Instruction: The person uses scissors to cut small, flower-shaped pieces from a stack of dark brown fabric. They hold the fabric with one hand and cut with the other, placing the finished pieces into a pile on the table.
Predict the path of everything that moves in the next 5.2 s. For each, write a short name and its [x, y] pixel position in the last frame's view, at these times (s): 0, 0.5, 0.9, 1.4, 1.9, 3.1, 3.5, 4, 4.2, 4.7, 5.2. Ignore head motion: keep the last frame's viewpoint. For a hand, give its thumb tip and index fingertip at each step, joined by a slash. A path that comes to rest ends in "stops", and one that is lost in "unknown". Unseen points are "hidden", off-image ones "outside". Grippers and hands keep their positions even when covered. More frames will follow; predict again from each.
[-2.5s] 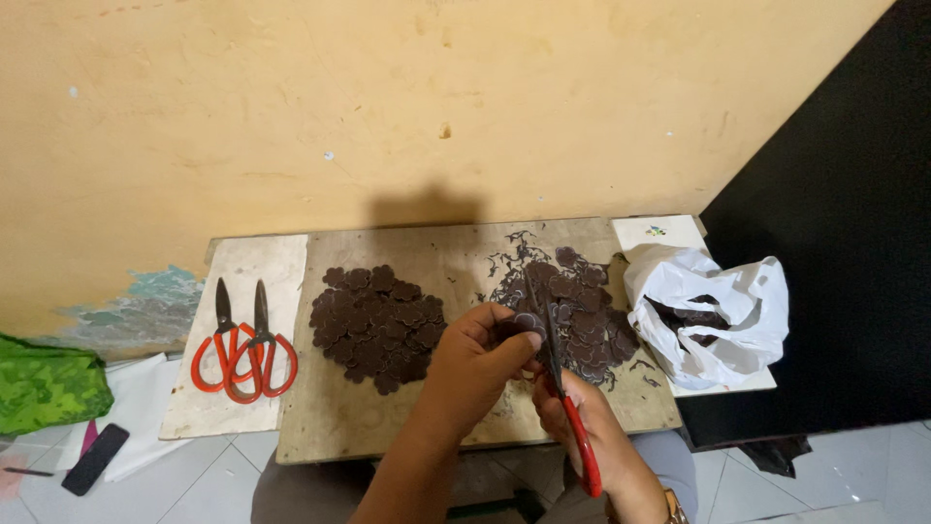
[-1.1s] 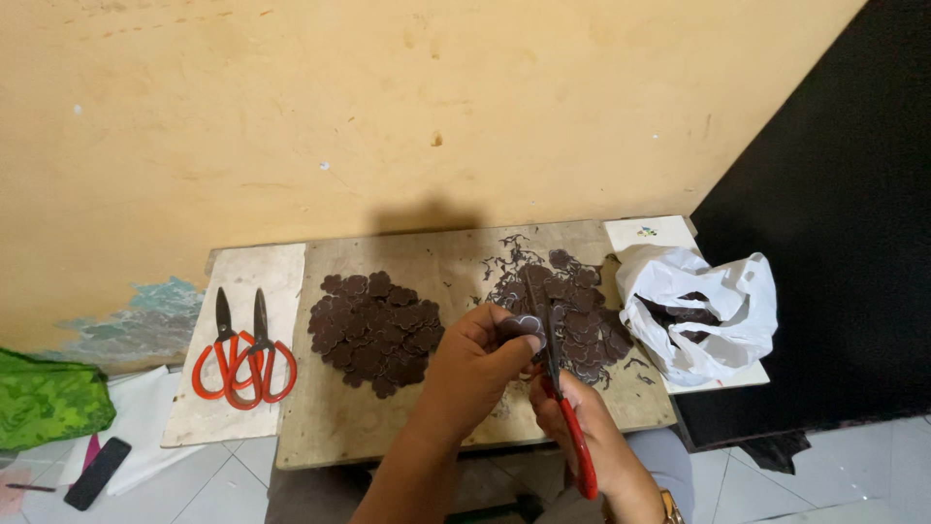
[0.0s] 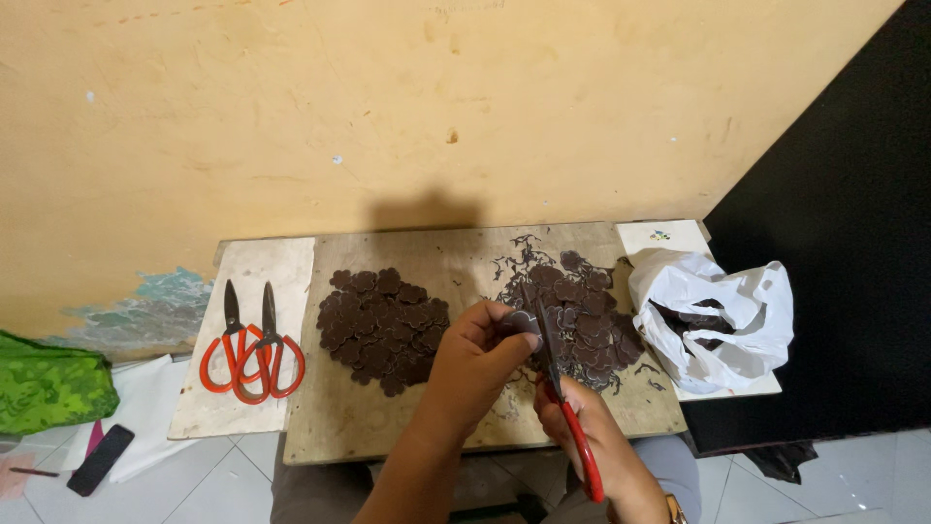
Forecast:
brown flower-shaped fabric piece: [522, 326] [541, 330] [536, 327] [533, 320] [530, 327] [528, 333] [527, 331] [527, 332] [528, 332] [540, 346] [549, 351]
left hand: [532, 340]/[524, 328] [549, 348]/[544, 334] [546, 344]/[538, 334] [538, 338]/[527, 313] [535, 344]/[518, 310] [533, 348]/[516, 326] [532, 346]/[515, 325] [533, 348]/[519, 328] [533, 348]/[520, 328] [538, 360]/[529, 354] [552, 367]/[546, 368]
right hand: [543, 406]/[548, 417] [557, 417]/[543, 394] [559, 413]/[542, 401] [560, 405]/[551, 410] [549, 418]/[537, 404] [550, 425]/[535, 412] [550, 418]/[541, 415] [551, 417]/[538, 411] [548, 415]/[540, 414] [554, 421]/[533, 405] [572, 417]/[541, 403]

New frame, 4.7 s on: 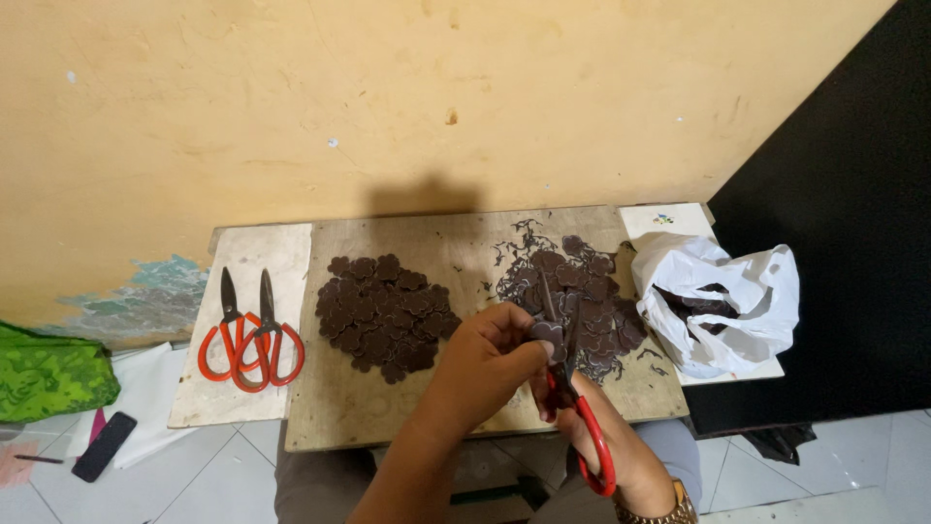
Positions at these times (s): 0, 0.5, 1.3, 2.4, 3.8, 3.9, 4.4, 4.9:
red-handled scissors: [570, 389] [578, 388] [573, 382] [592, 394] [578, 388] [576, 386] stops
brown flower-shaped fabric piece: [545, 335] [555, 340] [547, 334] [571, 341] [542, 324] stops
left hand: [543, 349]/[534, 343] [558, 357]/[552, 358] [546, 348]/[534, 346] [569, 348]/[562, 348] [554, 334]/[549, 334] [551, 333]/[547, 332] [546, 327]/[540, 320] [547, 333]/[538, 327]
right hand: [560, 412]/[538, 395] [579, 409]/[546, 392] [570, 396]/[553, 399] [587, 408]/[562, 403] [572, 399]/[551, 403] [573, 399]/[548, 401] [564, 396]/[549, 404] [564, 395]/[542, 395]

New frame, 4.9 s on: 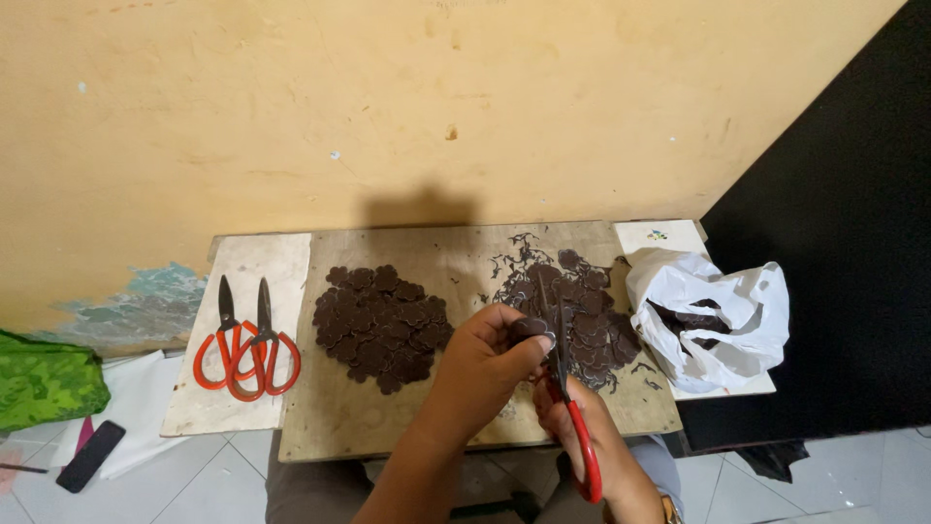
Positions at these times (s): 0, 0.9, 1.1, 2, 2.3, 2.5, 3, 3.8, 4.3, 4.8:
left hand: [542, 343]/[534, 338] [538, 331]/[532, 317] [536, 332]/[526, 312] [527, 338]/[526, 341] [524, 347]/[520, 351] [523, 347]/[518, 352] [524, 337]/[523, 343] [526, 339]/[526, 340] [540, 345]/[536, 340] [542, 349]/[536, 343]

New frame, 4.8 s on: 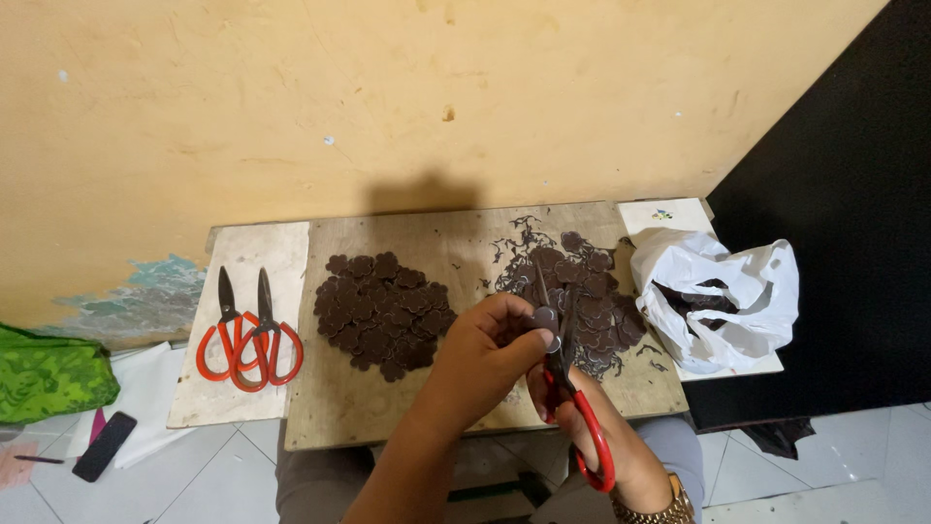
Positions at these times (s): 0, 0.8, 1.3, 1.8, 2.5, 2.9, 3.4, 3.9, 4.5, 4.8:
brown flower-shaped fabric piece: [543, 320] [541, 327] [543, 324] [539, 323] [524, 312] [531, 317] [529, 320] [528, 318] [522, 315] [521, 315]
left hand: [545, 337]/[539, 330] [543, 338]/[540, 336] [542, 332]/[539, 332] [539, 327]/[536, 323] [534, 323]/[532, 315] [532, 324]/[530, 330] [529, 327]/[527, 334] [527, 323]/[526, 333] [528, 328]/[529, 327] [529, 332]/[531, 332]
right hand: [570, 405]/[540, 403] [568, 404]/[539, 390] [563, 392]/[545, 394] [554, 386]/[544, 395] [558, 384]/[541, 376] [550, 397]/[539, 398] [548, 397]/[542, 408] [541, 393]/[535, 401] stops

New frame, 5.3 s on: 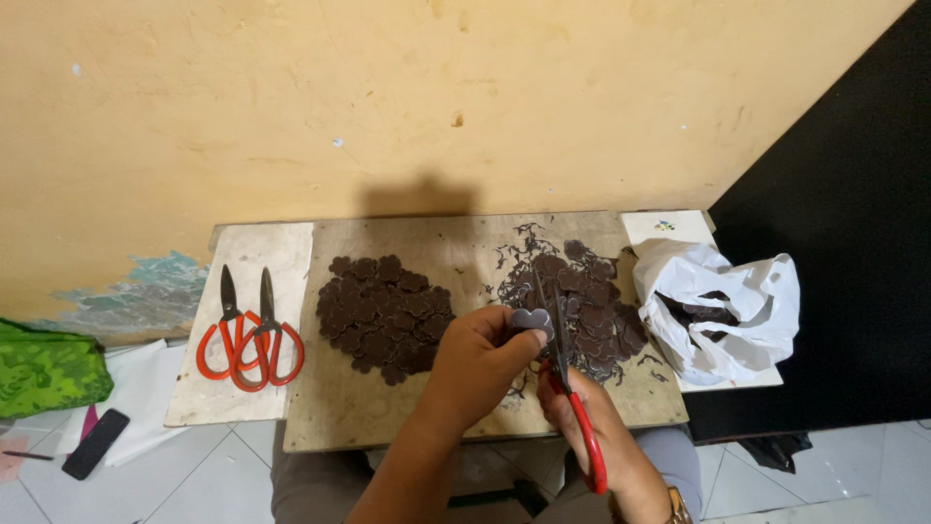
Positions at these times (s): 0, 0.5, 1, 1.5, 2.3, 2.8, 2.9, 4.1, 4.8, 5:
brown flower-shaped fabric piece: [531, 320] [530, 316] [529, 323] [527, 317] [528, 320] [534, 325] [534, 326] [539, 327] [536, 325] [545, 335]
left hand: [538, 338]/[540, 331] [538, 337]/[543, 328] [533, 344]/[535, 339] [533, 334]/[533, 339] [533, 339]/[531, 344] [538, 344]/[536, 348] [539, 342]/[539, 346] [541, 343]/[539, 350] [538, 337]/[533, 337] [544, 350]/[541, 348]
right hand: [556, 397]/[547, 405] [552, 403]/[546, 402] [557, 404]/[550, 411] [551, 408]/[549, 411] [554, 407]/[550, 413] [540, 411]/[539, 396] [541, 408]/[538, 388] [561, 411]/[542, 404] [546, 409]/[538, 396] [548, 413]/[534, 388]

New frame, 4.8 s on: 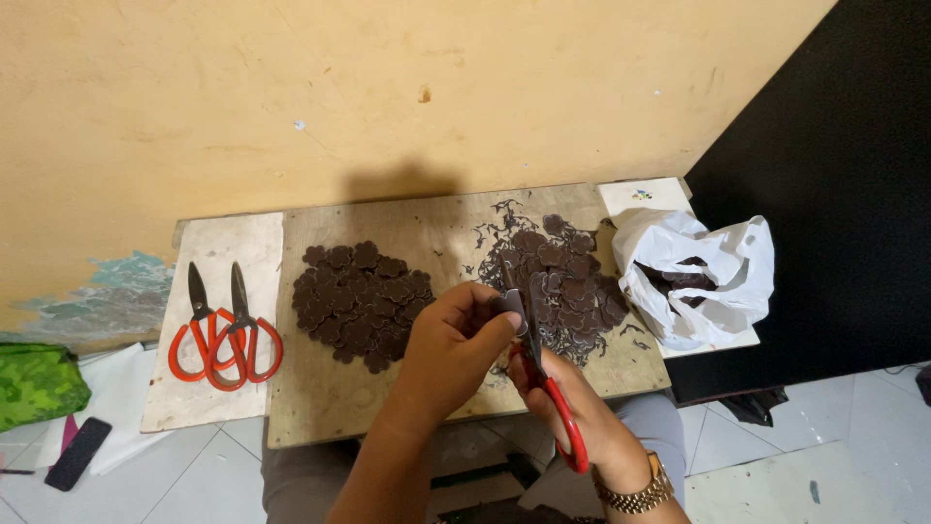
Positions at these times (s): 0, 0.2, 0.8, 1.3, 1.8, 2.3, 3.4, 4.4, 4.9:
red-handled scissors: [540, 371] [546, 373] [552, 372] [550, 368] [547, 368] [546, 368] [550, 352] [581, 327] [579, 330]
brown flower-shaped fabric piece: [511, 306] [521, 316] [531, 325] [529, 322] [526, 324] [524, 326] [521, 305] [511, 284] [472, 295]
left hand: [513, 319]/[509, 319] [520, 331]/[517, 329] [528, 338]/[522, 338] [523, 334]/[515, 333] [519, 326]/[518, 326] [520, 325]/[519, 328] [510, 309]/[516, 297] [503, 291]/[507, 278] [469, 298]/[465, 287]
right hand: [526, 390]/[517, 377] [528, 394]/[513, 370] [548, 390]/[529, 387] [548, 381]/[517, 374] [544, 383]/[520, 381] [544, 381]/[521, 383] [532, 371]/[525, 361] [548, 344]/[562, 351] [555, 343]/[561, 348]

